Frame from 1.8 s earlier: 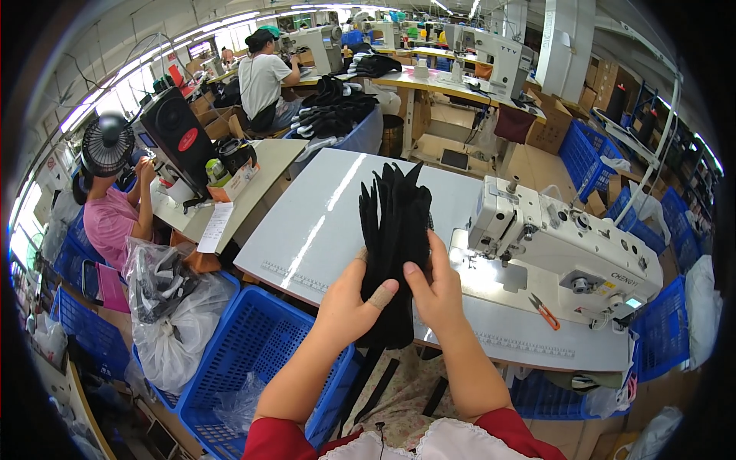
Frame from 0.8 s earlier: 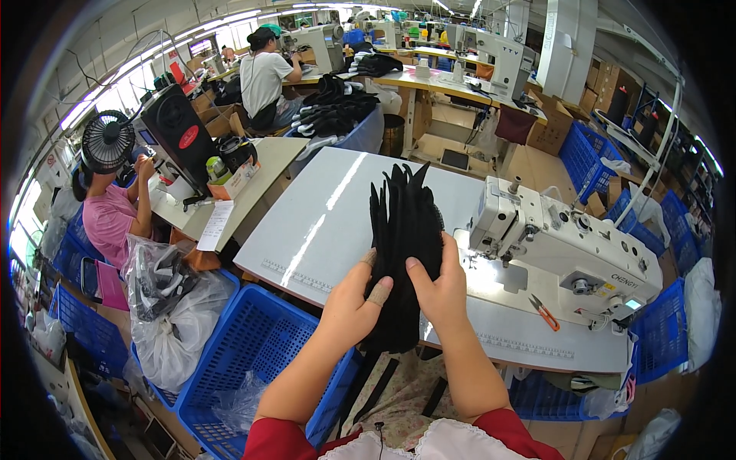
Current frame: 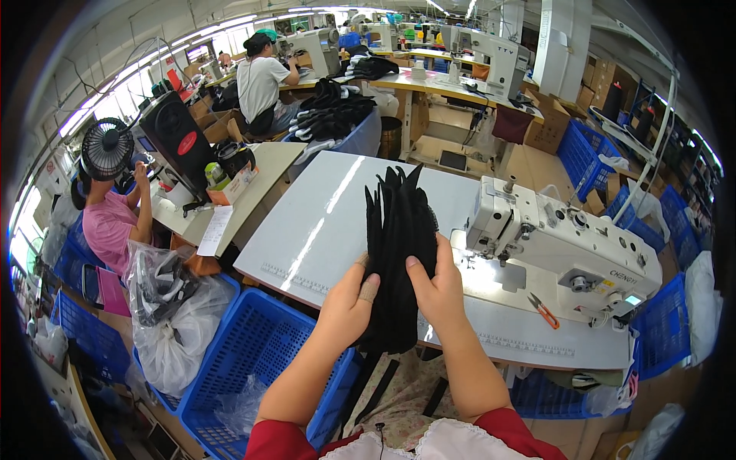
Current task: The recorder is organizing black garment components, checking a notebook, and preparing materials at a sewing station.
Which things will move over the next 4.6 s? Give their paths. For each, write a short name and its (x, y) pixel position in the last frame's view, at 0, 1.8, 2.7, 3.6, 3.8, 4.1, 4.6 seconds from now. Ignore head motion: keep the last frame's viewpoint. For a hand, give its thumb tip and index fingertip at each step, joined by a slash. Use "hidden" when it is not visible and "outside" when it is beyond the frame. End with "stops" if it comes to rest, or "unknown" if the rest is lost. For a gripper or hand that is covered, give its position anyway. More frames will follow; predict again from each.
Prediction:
large stack of black fabric pieces: (399, 253) (404, 253) (398, 264) (419, 268) (423, 268) (423, 268) (399, 262)
small stack of black fabric pieces: hidden (372, 245) (284, 225) (314, 187) (333, 222) (325, 238) (303, 232)
left hand: (378, 277)/(371, 256) (382, 288)/(358, 256) (267, 224)/(261, 204) (286, 196)/(297, 186) (302, 232)/(305, 224) (294, 244)/(271, 225) (400, 284)/(389, 247)
right hand: (413, 260)/(429, 236) (408, 272)/(424, 236) (430, 254)/(427, 233) (447, 261)/(457, 225) (451, 261)/(460, 226) (451, 256)/(461, 221) (404, 269)/(431, 240)

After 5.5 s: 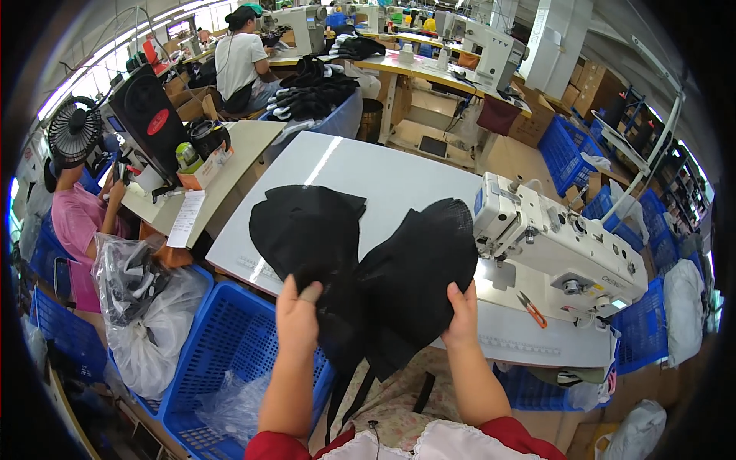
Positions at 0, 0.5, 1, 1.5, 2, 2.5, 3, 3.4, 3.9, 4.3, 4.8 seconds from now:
large stack of black fabric pieces: (416, 282) (434, 287) (425, 279) (423, 275) (389, 240) (379, 264) stops
thin bunch of black fabric pieces: (328, 299) (311, 295) (366, 275) (340, 297) (248, 332) (263, 367) (284, 406) (242, 383) (239, 358) (245, 343) (271, 346)
left hand: (318, 283)/(321, 266) (301, 299)/(285, 264) (420, 330)/(397, 287) (321, 294)/(325, 272) (228, 327)/(230, 298) (253, 381)/(255, 365) (277, 399)/(281, 393) (223, 375)/(227, 372) (224, 361)/(227, 356) (233, 354)/(234, 345) (260, 355)/(262, 346)
right hand: (450, 284)/(453, 260) (474, 288)/(474, 261) (438, 298)/(450, 270) (447, 267)/(452, 246) (360, 256)/(352, 241) (309, 351)/(308, 301) (294, 386)/(291, 369) (306, 303)/(310, 308) (283, 310)/(288, 299) (328, 321)/(332, 307) (354, 298)/(357, 284)

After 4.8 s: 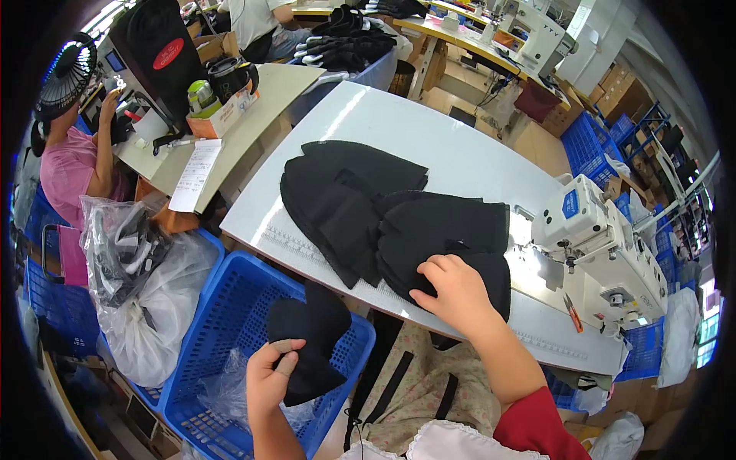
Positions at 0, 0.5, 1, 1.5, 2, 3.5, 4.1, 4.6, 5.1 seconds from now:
thin bunch of black fabric pieces: (308, 343) (326, 344) stops
left hand: (294, 355)/(297, 344) (315, 355)/(320, 342) stops
right hand: (419, 290)/(425, 274) (426, 288)/(423, 278) (444, 277)/(440, 272) (436, 282)/(436, 275) (435, 293)/(434, 277) (429, 302)/(435, 287) (449, 283)/(452, 282) (435, 302)/(439, 288) (458, 281)/(457, 277)

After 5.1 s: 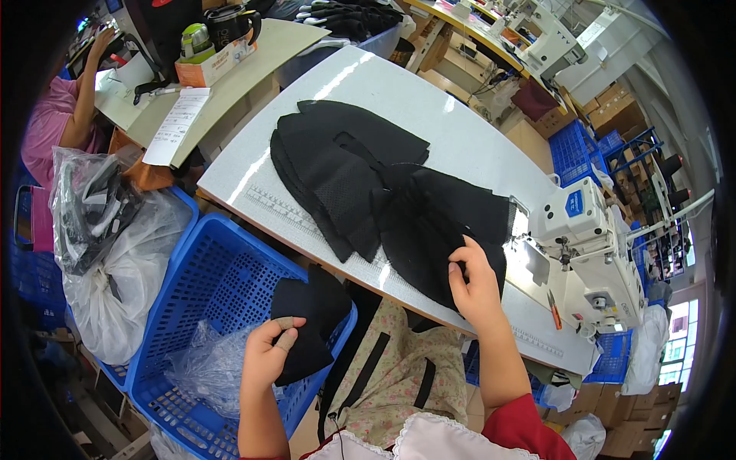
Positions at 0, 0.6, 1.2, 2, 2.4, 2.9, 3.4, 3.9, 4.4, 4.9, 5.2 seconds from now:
small stack of black fabric pieces: (336, 168) (336, 168) (336, 168) (336, 168) (336, 168) (336, 168) (336, 168) (336, 168) (336, 168) (320, 172) (295, 192)
thin bunch of black fabric pieces: (308, 322) (301, 323) (288, 329) (454, 243) (434, 213) hidden hidden hidden hidden hidden hidden
few black fabric pieces: hidden hidden hidden hidden hidden hidden (359, 58) (471, 186) (458, 195) hidden hidden
left hand: (294, 333)/(299, 322) (290, 333)/(295, 324) (273, 342)/(253, 296) (404, 282)/(402, 228) (419, 254)/(406, 210) (290, 159)/(266, 142) (324, 91)/(315, 76) (451, 165)/(446, 147) (422, 203)/(404, 179) (320, 218)/(305, 188) (261, 229)/(235, 214)
right hand: (454, 265)/(454, 261) (462, 261)/(468, 254) (402, 251)/(397, 218) (504, 199)/(507, 188) (438, 175)/(437, 154) (412, 216)/(418, 171) (422, 201)/(431, 170) (536, 164)/(493, 149) (509, 200)/(502, 166) (454, 220)/(460, 181) (446, 240)/(441, 209)

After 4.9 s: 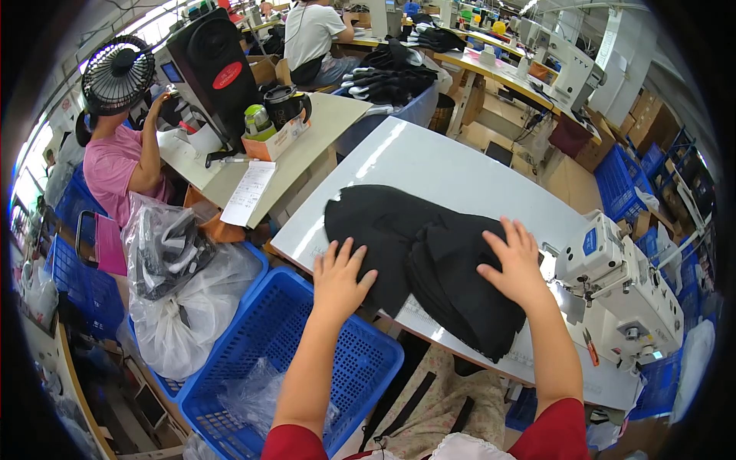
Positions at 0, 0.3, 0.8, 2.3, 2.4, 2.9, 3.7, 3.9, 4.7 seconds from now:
small stack of black fabric pieces: (373, 236) (352, 252) (347, 265) (319, 285) (320, 286) (277, 299) (311, 363) (345, 390) (465, 417)
left hand: (373, 273)/(361, 248) (325, 280)/(304, 267) (329, 296)/(326, 285) (301, 295)/(300, 288) (297, 297)/(298, 289) (258, 316)/(250, 301) (288, 397)/(287, 389) (312, 415)/(310, 408) (412, 440)/(407, 391)
right hand: (486, 271)/(490, 236) (480, 289)/(475, 262) (362, 257)/(365, 245) (367, 290)/(368, 285) (371, 286)/(379, 282) (370, 300)/(375, 289) (338, 383)/(336, 319) (376, 399)/(367, 372) (483, 406)/(494, 383)

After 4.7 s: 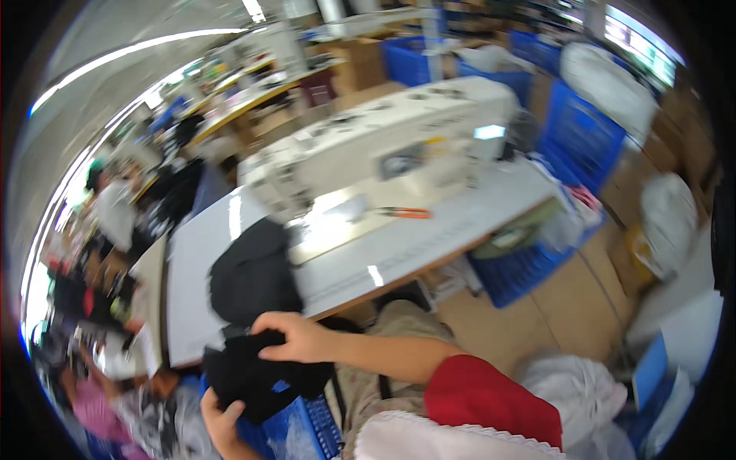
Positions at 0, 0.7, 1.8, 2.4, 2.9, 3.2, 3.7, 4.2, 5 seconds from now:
small stack of black fabric pieces: (262, 370) (368, 322) (303, 335) (284, 347) (289, 366) (288, 355) (301, 344) (316, 363) (306, 306)
thin pale rubber band: hidden hidden (387, 262) (324, 351) (327, 347) (319, 342) (312, 344) (283, 360) (307, 351)
left hand: (244, 404)/(231, 377) (344, 321)/(340, 322) (280, 337)/(279, 325) (272, 360)/(269, 352) (268, 376)/(258, 366) (279, 377)/(267, 365) (306, 358)/(295, 350) (237, 360)/(244, 353) (276, 364)/(282, 361)
right hand: (265, 354)/(256, 335) (492, 193)/(496, 193) (384, 254)/(381, 255) (318, 334)/(305, 363) (331, 323)/(311, 345) (308, 329)/(295, 330) (299, 355)/(298, 326) (318, 363)/(309, 358) (304, 303)/(304, 291)

